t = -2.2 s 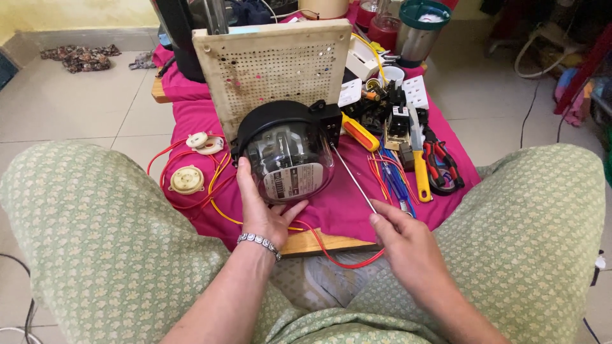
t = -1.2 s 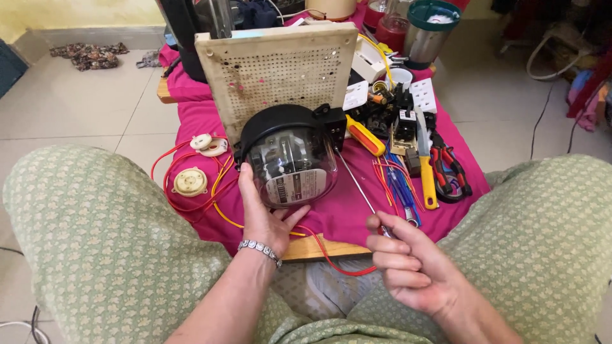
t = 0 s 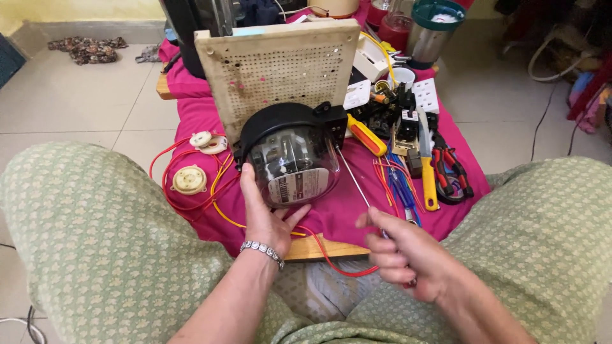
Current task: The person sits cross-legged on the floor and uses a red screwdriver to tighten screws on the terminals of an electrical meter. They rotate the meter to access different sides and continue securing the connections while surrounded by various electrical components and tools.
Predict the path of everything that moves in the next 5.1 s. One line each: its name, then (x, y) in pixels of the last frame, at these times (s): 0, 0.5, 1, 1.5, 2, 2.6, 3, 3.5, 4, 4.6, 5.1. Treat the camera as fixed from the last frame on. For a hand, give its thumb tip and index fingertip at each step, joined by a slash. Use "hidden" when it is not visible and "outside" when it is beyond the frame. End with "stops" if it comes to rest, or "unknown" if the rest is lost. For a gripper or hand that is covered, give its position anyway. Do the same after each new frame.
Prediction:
black electric meter with glass dome: (290, 157) (293, 154) (308, 154) (313, 157) (311, 150) stops
cream perforated mounting board: (279, 81) (280, 79) (299, 91) (313, 95) (297, 84) stops
long red-handled screwdriver: (375, 216) (378, 210) (385, 206) (384, 214) (388, 191) (362, 219) (318, 244) (316, 247) (313, 249) stops
left hand: (244, 167)/(271, 167) (248, 167)/(273, 163) (279, 173)/(268, 180) (280, 171)/(262, 169) (264, 161)/(262, 162) (256, 158)/(260, 163) stops
right hand: (374, 210)/(357, 226) (377, 201)/(367, 215) (387, 200)/(379, 217) (382, 209)/(373, 230) (382, 182)/(389, 206) (361, 235)/(344, 229) (319, 251)/(306, 252) (319, 255)/(305, 260) (317, 257)/(304, 264) (316, 257)/(302, 263) (302, 272)/(304, 267)

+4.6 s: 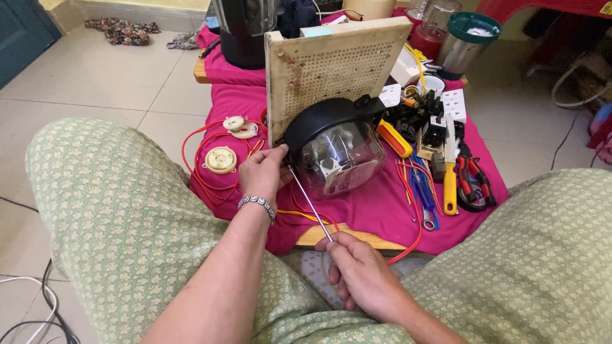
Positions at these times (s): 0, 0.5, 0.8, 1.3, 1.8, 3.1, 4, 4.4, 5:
right hand: (334, 246)/(319, 251) (319, 259)/(320, 255) (341, 250)/(346, 228) (344, 238)/(318, 243) (336, 247)/(324, 249) (328, 257)/(324, 232) (332, 247)/(312, 236) (328, 255)/(323, 231) (325, 248)/(312, 249)

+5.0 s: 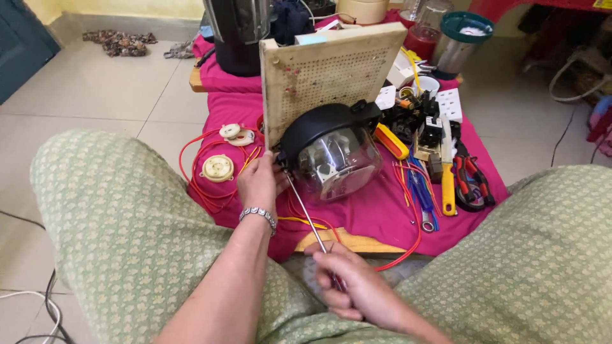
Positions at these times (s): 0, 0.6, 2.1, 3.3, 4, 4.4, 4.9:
cream perforated mounting board: (325, 86) (323, 88) (328, 88) (339, 90) stops
left hand: (267, 154)/(279, 156) (276, 156)/(280, 165) stops
right hand: (324, 255)/(310, 257) (324, 244)/(299, 242) (320, 248)/(303, 239) (324, 240)/(298, 230) (329, 256)/(314, 245) (324, 250)/(298, 244) (323, 245)/(304, 247)

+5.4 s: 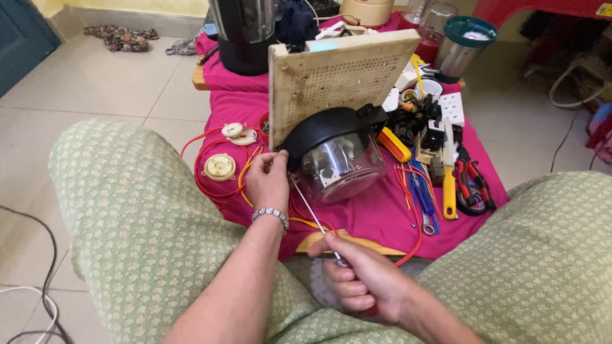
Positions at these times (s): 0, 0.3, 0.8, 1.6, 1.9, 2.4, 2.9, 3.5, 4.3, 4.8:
long red-handled screwdriver: (331, 246) (331, 257) (417, 224) (401, 222) (402, 223) (402, 222) (403, 223) (402, 222) (407, 221) (414, 219)
right hand: (334, 233)/(313, 253) (336, 251)/(324, 274) (419, 218)/(401, 239) (402, 219)/(389, 242) (401, 220)/(389, 244) (400, 217)/(389, 238) (403, 220)/(392, 243) (404, 226)/(398, 216) (406, 214)/(385, 214) (412, 222)/(402, 215)

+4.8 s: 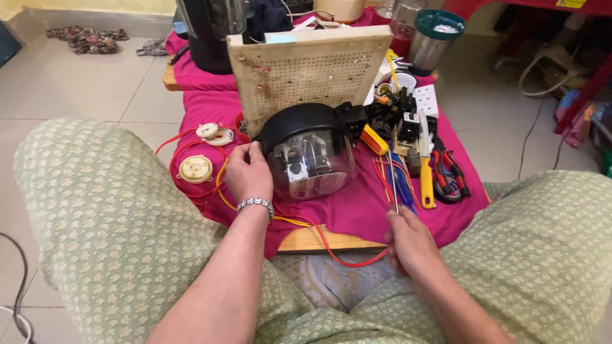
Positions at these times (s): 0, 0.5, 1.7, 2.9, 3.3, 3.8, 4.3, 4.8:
black electric meter with glass dome: (307, 150) (309, 152) (306, 148) (365, 123) (386, 123) (344, 149) (260, 150) (272, 159)
cream perforated mounting board: (306, 84) (312, 88) (330, 94) (389, 81) (394, 91) (365, 123) (301, 172) (299, 188)
long red-handled screwdriver: (397, 212) (368, 186) (363, 173) stops
left hand: (254, 145)/(257, 150) (257, 145)/(258, 150) (251, 138)/(268, 164) (284, 121)/(281, 100) (305, 126)/(286, 112) (271, 126)/(284, 134) (226, 143)/(243, 145) (226, 152)/(239, 154)
right hand: (394, 215)/(386, 209) (372, 195)/(375, 172) (351, 86)/(344, 96) (425, 111)/(394, 108) (412, 126)/(383, 132) (388, 148)/(361, 166) (318, 178)/(290, 199) (314, 197)/(283, 223)

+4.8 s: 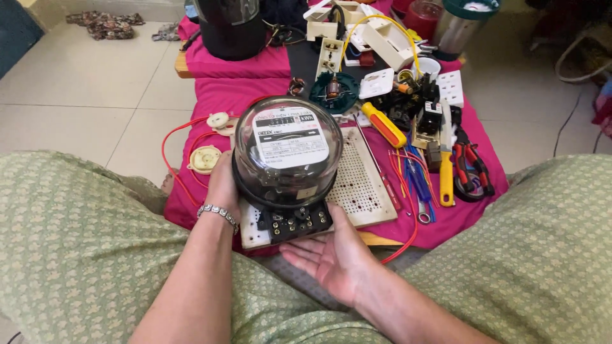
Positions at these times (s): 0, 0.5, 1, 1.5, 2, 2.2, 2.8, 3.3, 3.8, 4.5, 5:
black electric meter with glass dome: (286, 158) (289, 155) (293, 155) (291, 143) (293, 141) (288, 142) (283, 141) (283, 144) (286, 144) (282, 141) (279, 143)
cream perforated mounting board: (314, 186) (316, 181) (317, 181) (317, 175) (319, 171) (316, 172) (314, 170) (312, 172) (313, 172) (311, 171) (308, 172)
left hand: (237, 148)/(251, 150) (243, 144)/(257, 155) (230, 148)/(245, 160) (232, 131)/(249, 156) (237, 131)/(253, 145) (238, 125)/(250, 139) (224, 128)/(242, 142) (223, 139)/(237, 142) (226, 140)/(242, 148) stops
right hand: (330, 202)/(296, 227) (335, 199)/(300, 222) (325, 200)/(301, 223) (310, 200)/(296, 211) (307, 194)/(307, 211) (305, 195)/(304, 211) (309, 192)/(302, 233) (385, 191)/(384, 193) (381, 184)/(382, 181) (384, 190)/(381, 177) (384, 192)/(379, 179)

